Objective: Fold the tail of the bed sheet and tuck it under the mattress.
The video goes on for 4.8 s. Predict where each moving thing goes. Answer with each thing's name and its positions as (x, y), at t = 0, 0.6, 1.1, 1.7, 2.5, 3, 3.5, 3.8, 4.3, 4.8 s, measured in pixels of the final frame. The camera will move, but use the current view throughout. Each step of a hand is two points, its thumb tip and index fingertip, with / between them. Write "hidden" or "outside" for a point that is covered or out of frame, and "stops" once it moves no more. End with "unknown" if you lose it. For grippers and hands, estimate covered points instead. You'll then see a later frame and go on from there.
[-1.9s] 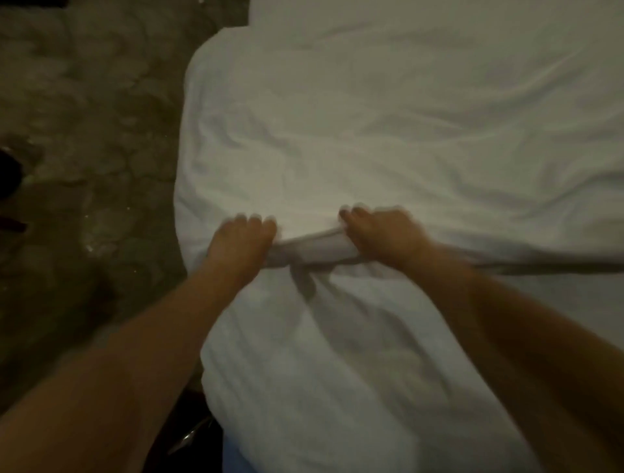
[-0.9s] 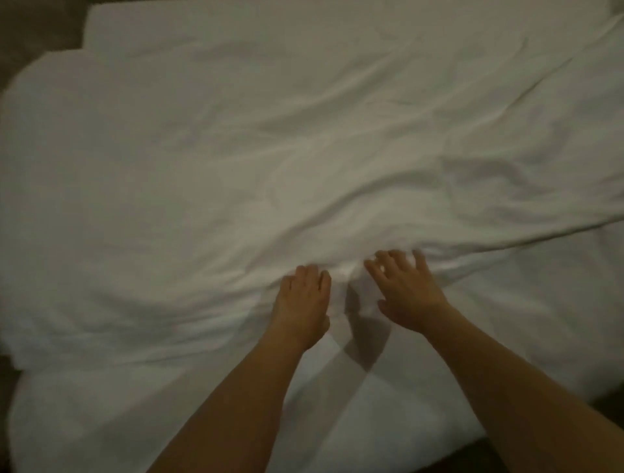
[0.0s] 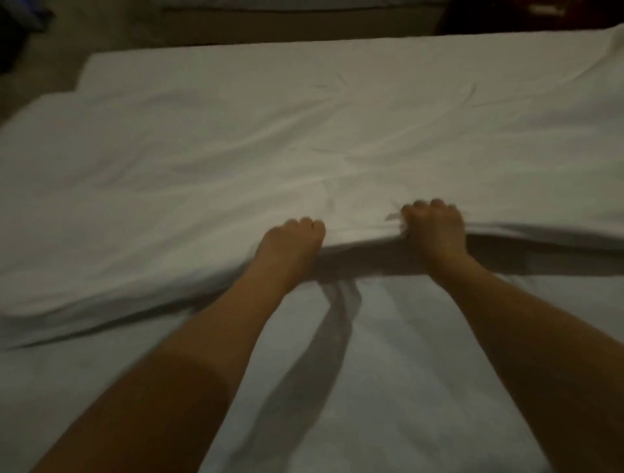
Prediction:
white duvet: (322, 244) (383, 284) (450, 270) (551, 283) (605, 272) outside outside outside outside outside
left hand: (304, 237)/(313, 221) (387, 346)/(389, 319) (465, 354)/(480, 330) (571, 305)/(568, 291) outside outside outside outside outside outside
right hand: (422, 251)/(417, 236) (448, 367)/(444, 347) (552, 324)/(546, 313) outside outside outside outside outside outside outside

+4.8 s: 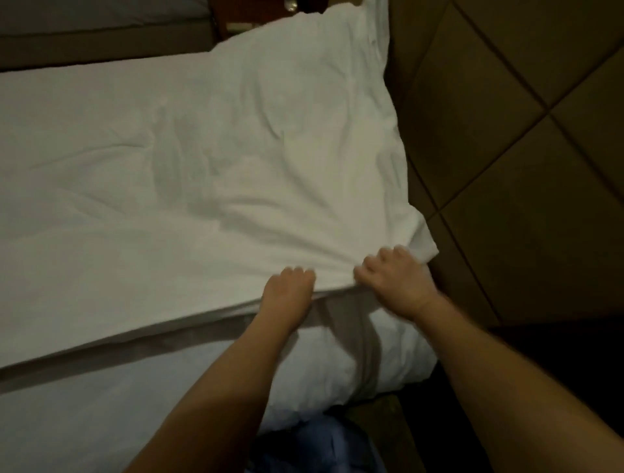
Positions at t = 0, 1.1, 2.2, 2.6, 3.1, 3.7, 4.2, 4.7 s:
white duvet: (205, 254) (276, 229) (250, 218) (242, 232) (200, 259) (32, 335) (32, 371) (112, 366)
left hand: (300, 285)/(305, 275) (367, 300)/(378, 252) (337, 228)/(315, 183) (339, 241)/(319, 208) (291, 261)/(268, 231) (171, 361)/(134, 339) (135, 465)/(107, 426) (172, 460)/(157, 418)
right hand: (375, 278)/(367, 272) (368, 313)/(370, 276) (322, 202)/(314, 178) (316, 217)/(308, 194) (302, 240)/(302, 225) (199, 355)/(189, 334) (174, 468)/(161, 418) (193, 442)/(190, 423)

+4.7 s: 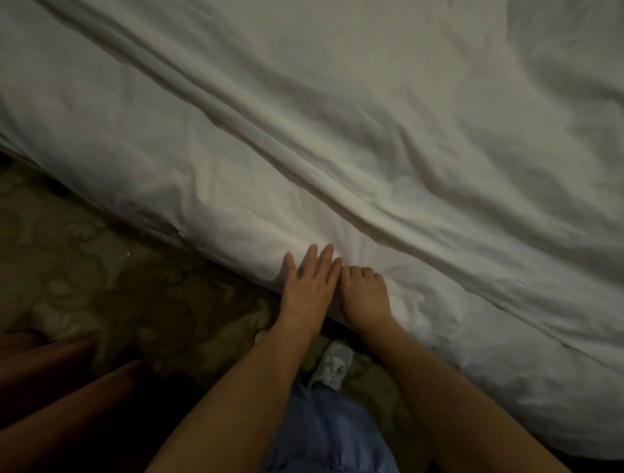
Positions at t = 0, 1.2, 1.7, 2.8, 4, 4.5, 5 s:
white duvet: (331, 166) (435, 70) (460, 54) (551, 6) outside outside outside
left hand: (325, 295)/(338, 248) (427, 196)/(487, 78) (375, 72)/(410, 45) outside outside outside outside
right hand: (341, 296)/(347, 277) (545, 115)/(536, 106) (505, 262)/(533, 194) (569, 123)/(623, 71) (611, 74)/outside outside outside

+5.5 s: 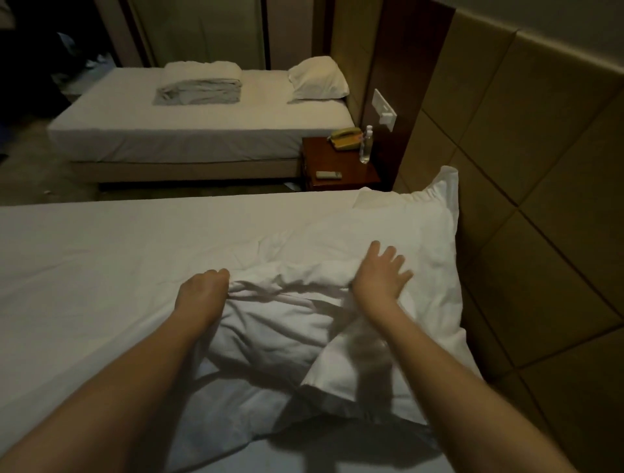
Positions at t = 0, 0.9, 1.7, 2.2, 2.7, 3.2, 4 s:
white duvet: (244, 332) (280, 325) (306, 294) (329, 288) (372, 284) (384, 277) (413, 295)
left hand: (220, 280)/(220, 276) (210, 271)/(207, 266) (226, 257)/(225, 258) (375, 267)/(363, 240) (424, 260)/(418, 233) (429, 313)/(461, 296) (449, 295)/(449, 279)
right hand: (368, 266)/(378, 243) (421, 295)/(418, 250) (355, 296)/(348, 285) (391, 273)/(394, 254) (431, 307)/(444, 289) (430, 360)/(461, 341) (461, 359)/(465, 368)

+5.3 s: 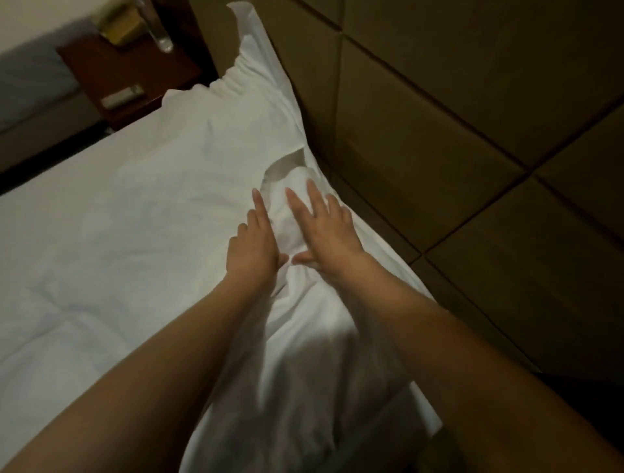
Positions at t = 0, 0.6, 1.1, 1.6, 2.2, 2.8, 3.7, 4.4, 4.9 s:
white duvet: (205, 283) (165, 354) (158, 367) (132, 388) (139, 354) (65, 430) outside outside outside
left hand: (295, 250)/(255, 187) (155, 352)/(152, 299) (144, 378)/(129, 366) (68, 420)/(73, 401) (15, 343)/(20, 333) (18, 421)/outside outside outside outside
right hand: (289, 257)/(285, 186) (249, 216)/(247, 216) (244, 212)/(247, 209) (232, 252)/(220, 235) (211, 203)/(210, 192) (137, 280)/(131, 256) outside outside outside

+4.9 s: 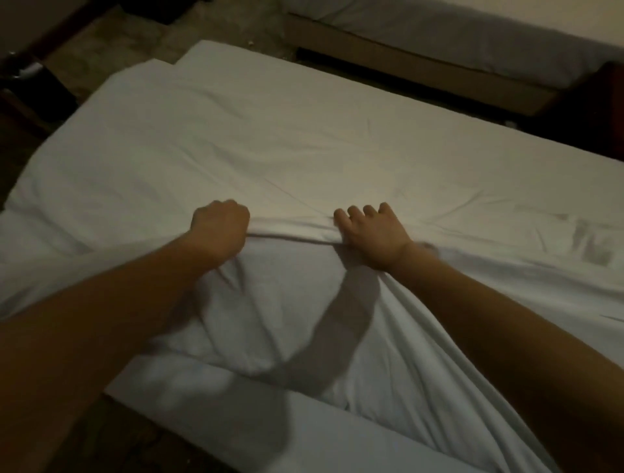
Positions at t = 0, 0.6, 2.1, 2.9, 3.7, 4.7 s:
white duvet: (283, 263) (304, 232) (322, 208) (164, 217) (72, 190) (128, 151)
left hand: (235, 224)/(235, 214) (209, 128)/(209, 128) (260, 156)/(258, 153) (84, 266)/(67, 233) outside (69, 98)/(78, 96)
right hand: (356, 231)/(348, 215) (385, 158)/(392, 140) (396, 180)/(400, 168) (151, 244)/(136, 222) (80, 142)/(82, 141) (143, 124)/(147, 118)

